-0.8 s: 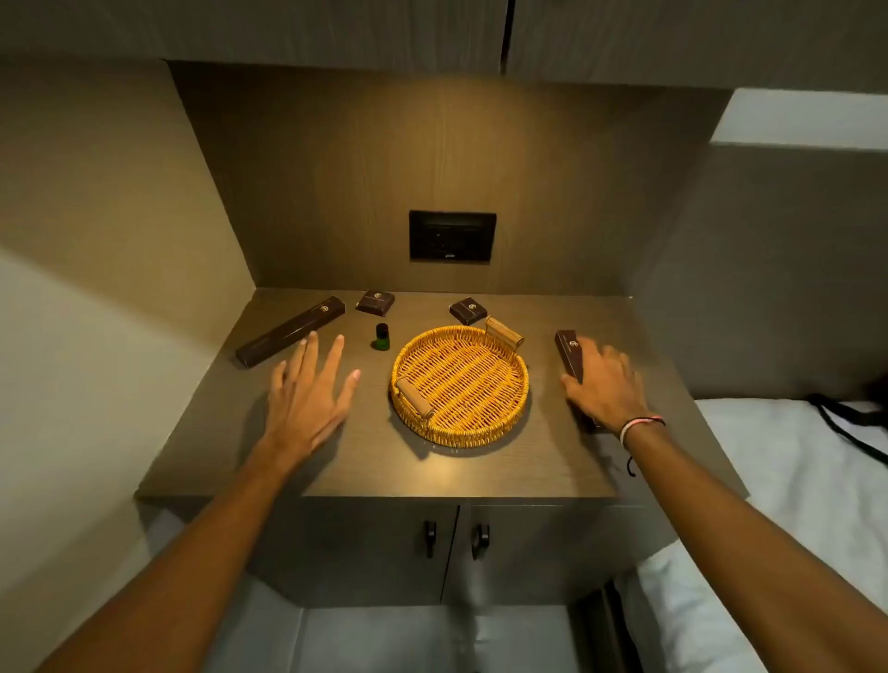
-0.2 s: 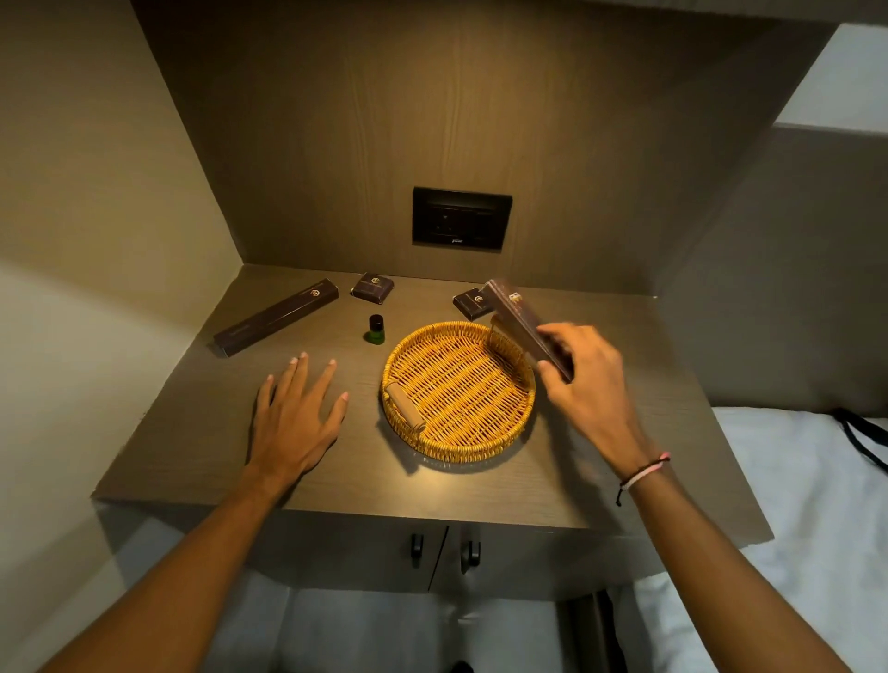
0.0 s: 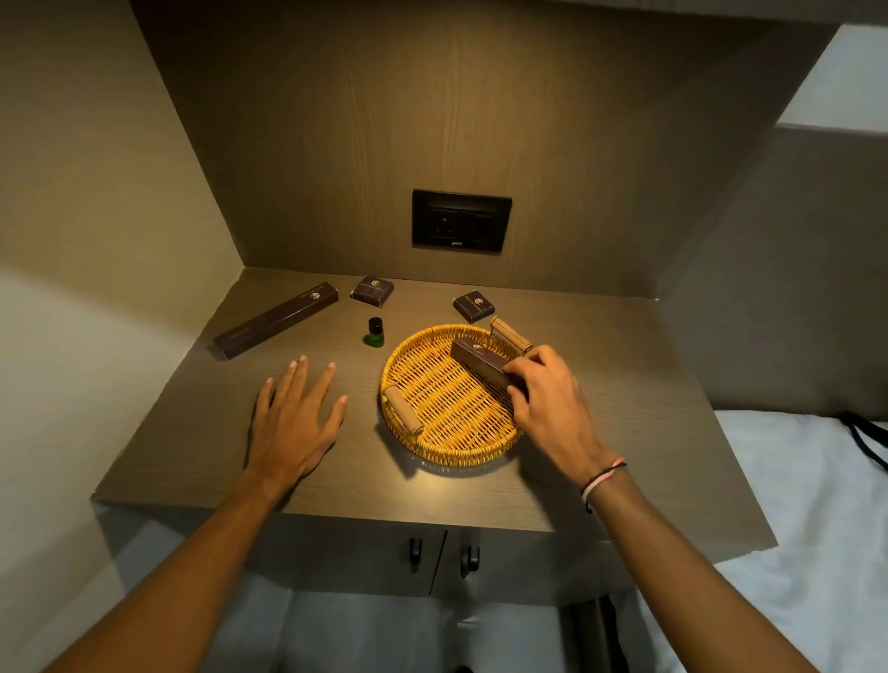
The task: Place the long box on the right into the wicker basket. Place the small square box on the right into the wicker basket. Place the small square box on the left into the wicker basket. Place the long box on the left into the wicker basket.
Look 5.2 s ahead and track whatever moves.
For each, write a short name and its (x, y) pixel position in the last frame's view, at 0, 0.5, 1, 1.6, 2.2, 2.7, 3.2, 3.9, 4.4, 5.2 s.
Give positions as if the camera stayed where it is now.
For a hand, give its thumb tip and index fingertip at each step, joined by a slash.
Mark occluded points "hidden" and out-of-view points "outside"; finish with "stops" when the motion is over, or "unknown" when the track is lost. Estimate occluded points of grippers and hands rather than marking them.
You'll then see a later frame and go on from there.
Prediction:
small square brown box: (473, 305) (473, 305) (478, 288) (471, 302) (459, 326) stops
small square brown box: (372, 290) (372, 290) (372, 290) (372, 290) (367, 305) (404, 260) (437, 364) (473, 361) stops
long brown box: (276, 321) (276, 321) (276, 321) (276, 321) (276, 321) (276, 321) (276, 321) (267, 334) (328, 297) (485, 432)
left hand: (341, 402)/(327, 369) (345, 420)/(331, 383) (352, 386)/(339, 351) (350, 401)/(336, 365) (344, 420)/(330, 383) (332, 386)/(318, 349) (344, 398)/(328, 361) (255, 363)/(249, 333) (289, 326)/(303, 297) (428, 400)/(460, 392)
right hand: (508, 386)/(506, 366) (500, 339)/(506, 327) (475, 302)/(486, 282) (421, 370)/(429, 347) (378, 324)/(372, 301) (404, 286)/(416, 258) (431, 383)/(438, 354) (539, 355)/(538, 334) (570, 341)/(570, 320) (558, 346)/(557, 325)

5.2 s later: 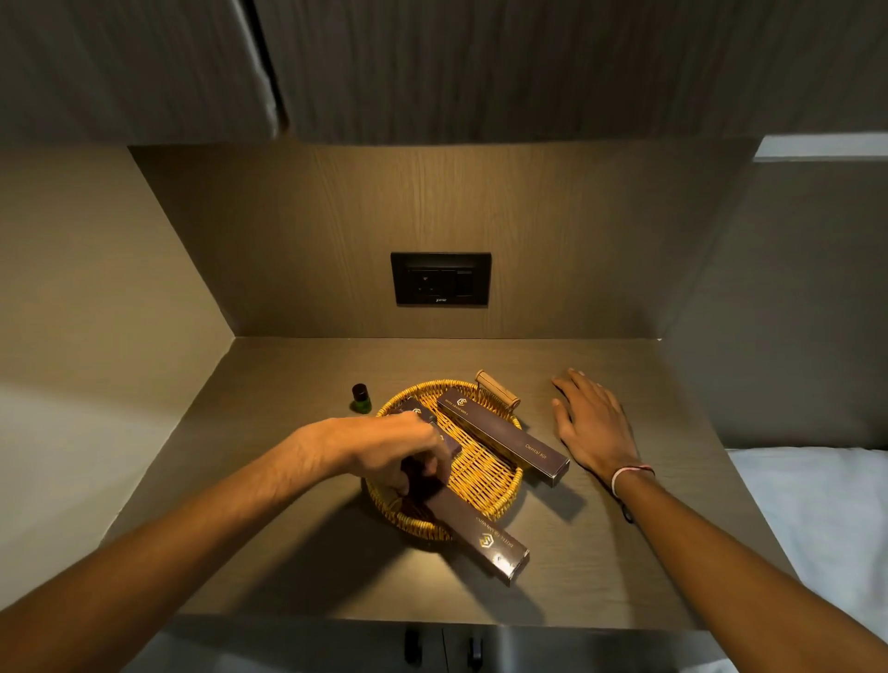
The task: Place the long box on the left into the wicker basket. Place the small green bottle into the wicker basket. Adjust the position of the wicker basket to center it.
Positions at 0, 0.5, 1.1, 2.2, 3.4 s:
long brown box: (502, 436) (502, 436) (502, 436) (502, 436) (480, 456)
small square brown box: (412, 409) (412, 409) (412, 409) (412, 409) (432, 403)
long brown box: (463, 520) (458, 502) (458, 502) (458, 502) (384, 476)
small green bottle: (361, 398) (373, 388) (388, 377) (511, 478) (439, 487)
round wicker basket: (444, 458) (444, 458) (444, 458) (444, 458) (428, 444)
left hand: (408, 479)/(445, 466) (395, 409)/(412, 388) (397, 397)/(408, 381) (438, 427)/(431, 407) (358, 413)/(381, 415)
right hand: (558, 402)/(557, 378) (559, 400)/(558, 376) (557, 394)/(557, 370) (569, 399)/(569, 380) (503, 396)/(489, 386)

